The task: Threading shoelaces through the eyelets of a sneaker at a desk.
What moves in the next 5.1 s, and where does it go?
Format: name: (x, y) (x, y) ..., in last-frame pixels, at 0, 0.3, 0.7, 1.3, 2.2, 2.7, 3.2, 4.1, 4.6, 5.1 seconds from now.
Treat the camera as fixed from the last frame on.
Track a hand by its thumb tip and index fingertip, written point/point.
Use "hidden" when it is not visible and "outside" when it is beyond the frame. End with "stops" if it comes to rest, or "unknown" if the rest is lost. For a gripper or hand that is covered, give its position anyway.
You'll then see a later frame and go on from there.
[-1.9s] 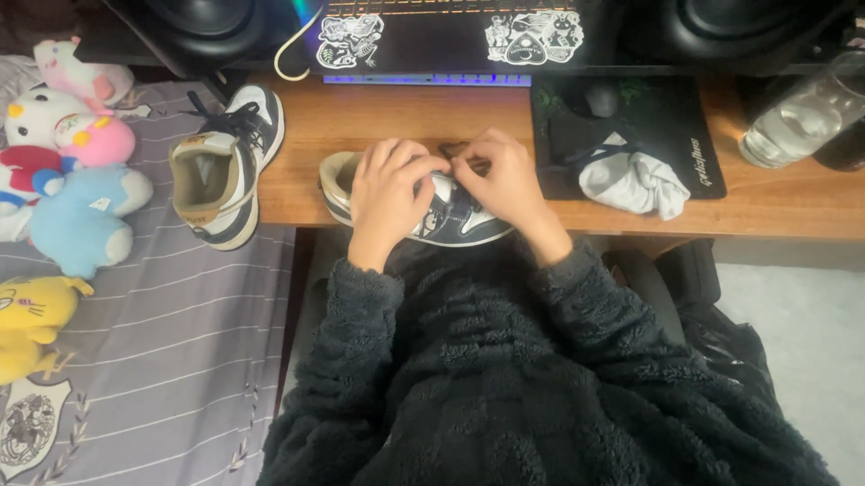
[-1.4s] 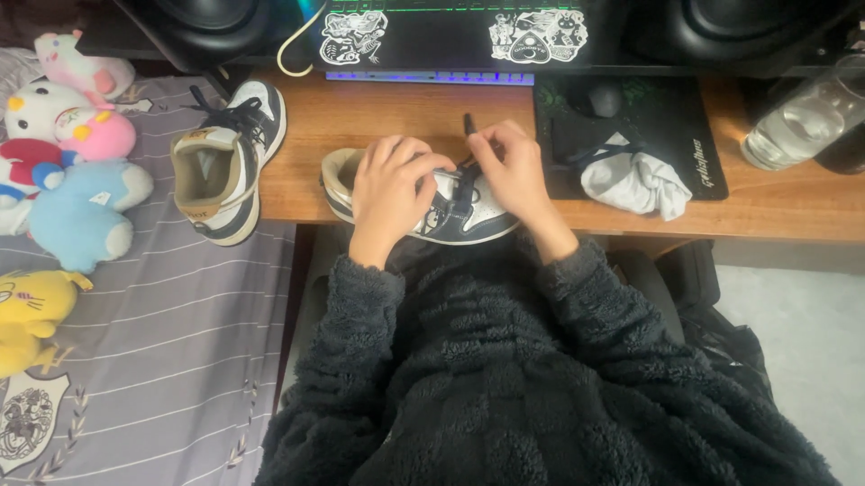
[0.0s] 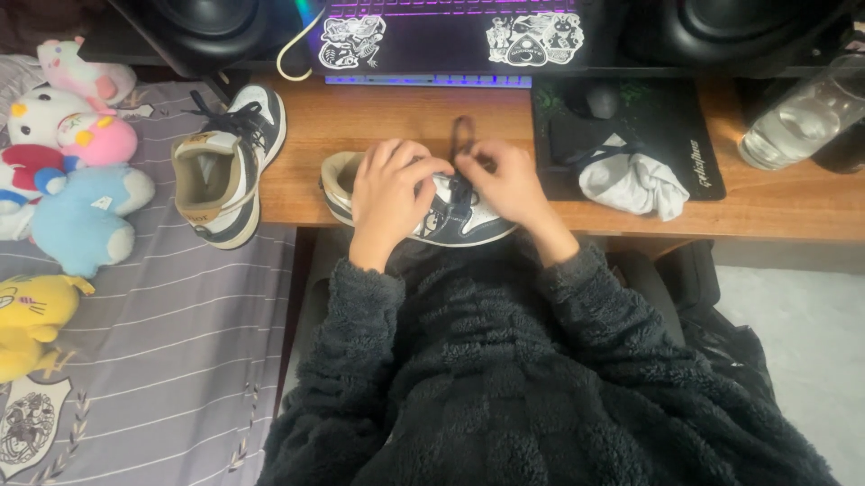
dark navy shoelace: (461, 165) (467, 161) (463, 162) (464, 160) (469, 161) (469, 167) (477, 168) (460, 178) (460, 172) (460, 185)
left hand: (429, 177)/(446, 174) (429, 177)/(446, 173) (428, 177)/(446, 173) (430, 176)/(447, 173) (429, 176)/(446, 174) (428, 175)/(447, 171) (428, 175)/(445, 174) (428, 177)/(444, 171) (419, 161)/(431, 153) (440, 190)/(429, 187)
right hand: (455, 159)/(467, 168) (480, 139)/(485, 151) (461, 161)/(469, 169) (463, 161)/(467, 162) (477, 141)/(485, 156) (475, 144)/(483, 154) (496, 131)/(493, 144) (455, 212)/(459, 190) (453, 197)/(455, 189) (446, 202)/(455, 192)

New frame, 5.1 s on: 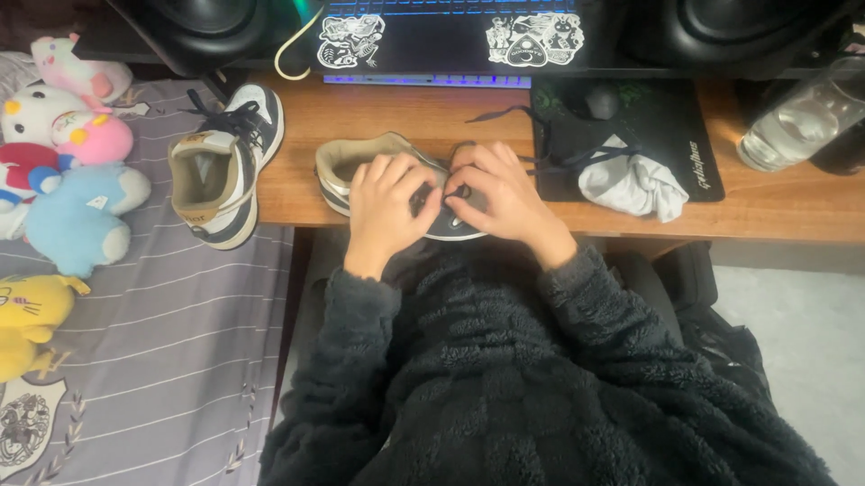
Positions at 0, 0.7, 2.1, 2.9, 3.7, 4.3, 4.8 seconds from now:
dark navy shoelace: (459, 186) (451, 186) (458, 181) (458, 181) (453, 185) (472, 196) (478, 208)
right hand: (445, 203)/(454, 193) (448, 209)/(462, 202) (455, 201)/(473, 204) (461, 194)/(474, 204) (449, 204)/(466, 201) (453, 196)/(467, 200) (449, 204)/(466, 206)

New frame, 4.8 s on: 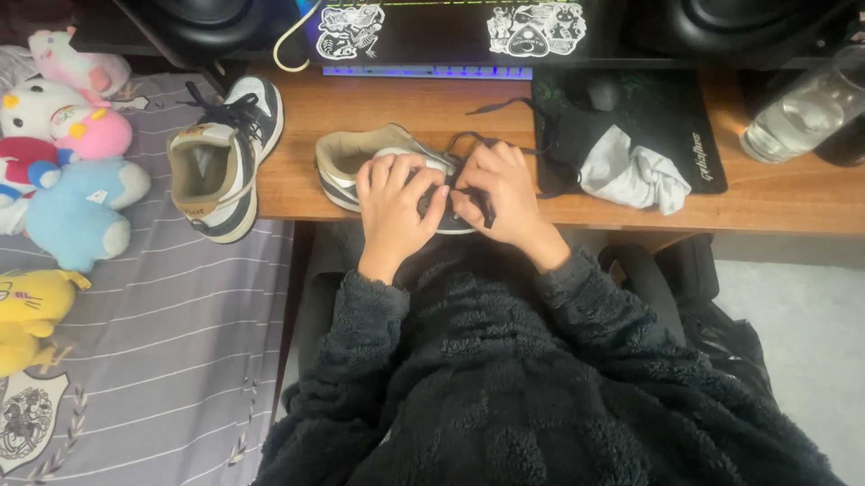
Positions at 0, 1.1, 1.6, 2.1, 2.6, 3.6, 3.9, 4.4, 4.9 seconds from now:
dark navy shoelace: (478, 200) (498, 197) (497, 201) (495, 200) (483, 211) (476, 201) stops
right hand: (449, 196)/(466, 198) (465, 193)/(481, 204) (465, 198)/(480, 208) (464, 194)/(475, 202) stops

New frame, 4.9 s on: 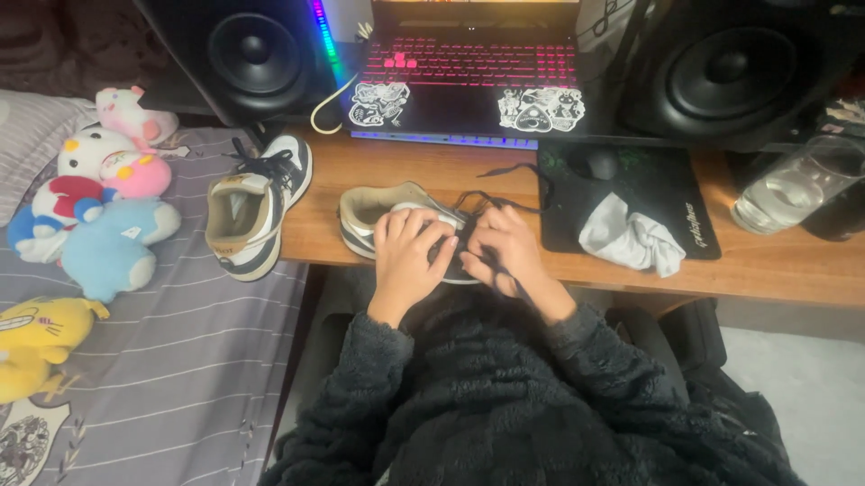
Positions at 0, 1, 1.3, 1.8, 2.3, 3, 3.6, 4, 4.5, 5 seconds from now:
dark navy shoelace: (484, 252) (483, 254) (489, 247) (489, 232) (480, 220) (540, 182) (511, 194) (503, 193) stops
left hand: (454, 241)/(448, 237) (456, 241)/(448, 238) (456, 240)/(448, 236) (455, 240)/(448, 236) (456, 241)/(446, 238) (466, 255)/(450, 240) (474, 245)/(461, 243) (452, 239)/(442, 229) (443, 232)/(437, 234) (445, 236)/(435, 239)
right hand: (459, 256)/(480, 259) (458, 253)/(475, 260) (468, 253)/(482, 259) (485, 252)/(502, 262) (482, 252)/(485, 264) (541, 164)/(550, 157) (540, 187)/(535, 176) (458, 244)/(451, 235) (455, 246)/(465, 242) (451, 254)/(460, 245)

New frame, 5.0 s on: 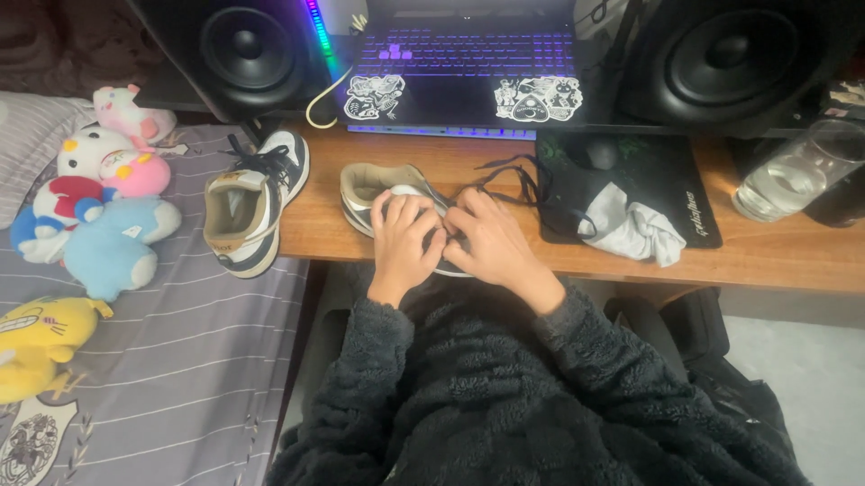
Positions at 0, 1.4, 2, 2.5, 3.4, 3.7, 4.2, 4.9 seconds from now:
dark navy shoelace: (495, 182) (489, 189) (487, 188) (487, 190) (483, 193) stops
right hand: (449, 247)/(458, 238) (451, 243)/(462, 239) (450, 245)/(466, 244) (450, 244)/(469, 243) (459, 242)/(473, 251) stops

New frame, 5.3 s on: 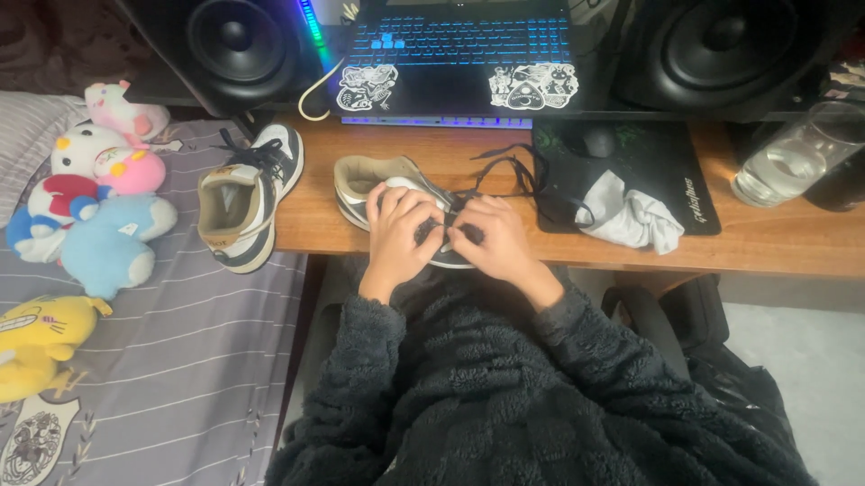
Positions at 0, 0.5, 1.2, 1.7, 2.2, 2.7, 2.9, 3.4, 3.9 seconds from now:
dark navy shoelace: (480, 188) (480, 188) (479, 192) (479, 194) (482, 207) (488, 212) (494, 213) (499, 213) (505, 213)
right hand: (448, 233)/(460, 237) (448, 240)/(459, 242) (450, 235)/(464, 242) (453, 238)/(466, 242) (448, 235)/(463, 238) (450, 233)/(466, 242) (457, 229)/(475, 243) (457, 230)/(473, 243) (468, 229)/(481, 242)

